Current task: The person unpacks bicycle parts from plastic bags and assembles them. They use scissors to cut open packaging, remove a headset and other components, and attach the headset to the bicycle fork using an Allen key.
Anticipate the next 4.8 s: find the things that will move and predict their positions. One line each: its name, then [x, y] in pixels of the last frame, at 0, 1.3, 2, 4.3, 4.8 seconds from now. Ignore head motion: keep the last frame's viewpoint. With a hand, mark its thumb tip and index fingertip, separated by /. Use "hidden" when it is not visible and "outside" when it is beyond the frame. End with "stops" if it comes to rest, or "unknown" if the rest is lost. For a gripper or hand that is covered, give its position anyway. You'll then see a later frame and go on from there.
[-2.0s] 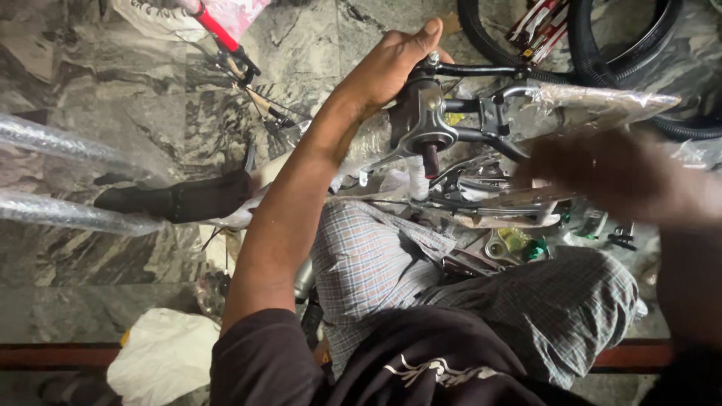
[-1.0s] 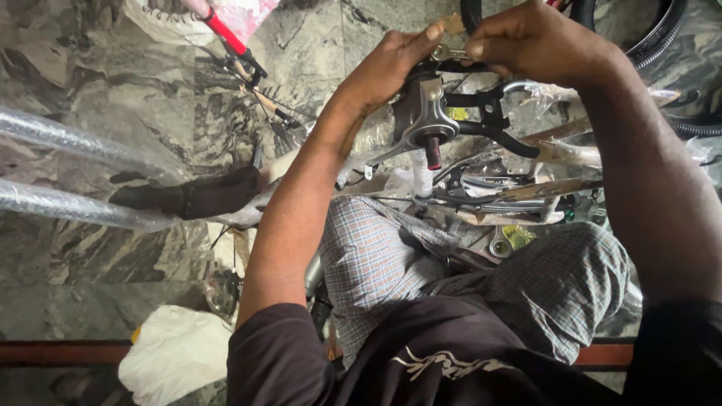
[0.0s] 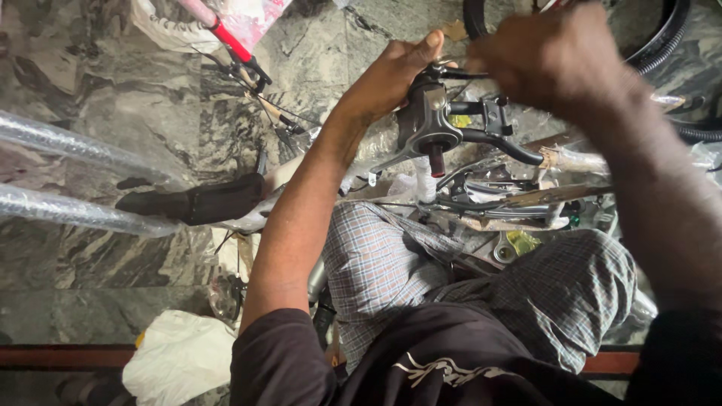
small silver wrench: [456, 61] [487, 49] [447, 75] hidden hidden
left hand: [435, 37]/[442, 74] [423, 26]/[435, 73] [430, 29]/[435, 74] unknown
right hand: [492, 46]/[500, 49] [490, 47]/[483, 42] [462, 75]/[458, 88] outside [700, 256]/[686, 255]

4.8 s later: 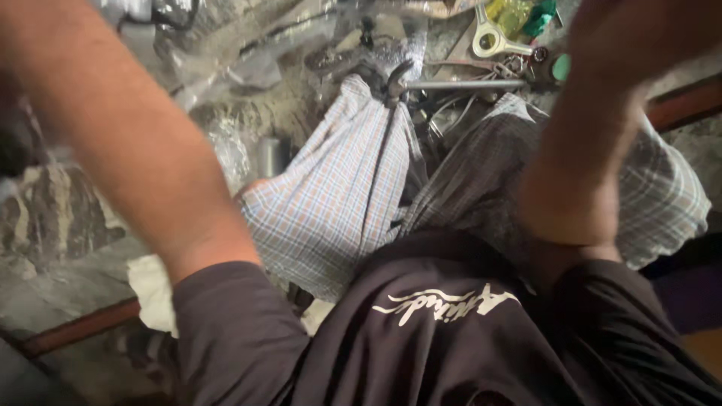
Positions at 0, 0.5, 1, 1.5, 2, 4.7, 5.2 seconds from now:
black crank arm with chainring: hidden hidden [360, 78] [377, 81] outside hidden hidden
right hand: outside [373, 43]/[368, 37] [393, 80]/[385, 62] [397, 78]/[401, 76] outside outside [502, 38]/[503, 33]

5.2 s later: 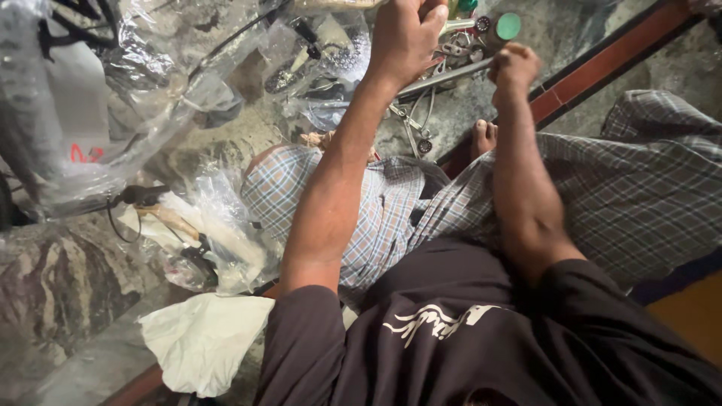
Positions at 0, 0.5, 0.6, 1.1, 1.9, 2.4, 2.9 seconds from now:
metal Allen key tool: hidden [482, 19] outside outside outside [412, 56] [417, 56]
left hand: [443, 6]/[434, 16] outside outside outside outside [404, 35]/[395, 59] [406, 28]/[394, 51]
right hand: [502, 51]/[502, 46] [486, 24]/[486, 18] [489, 11]/[488, 4] outside outside [431, 52]/[420, 46] [435, 53]/[421, 49]

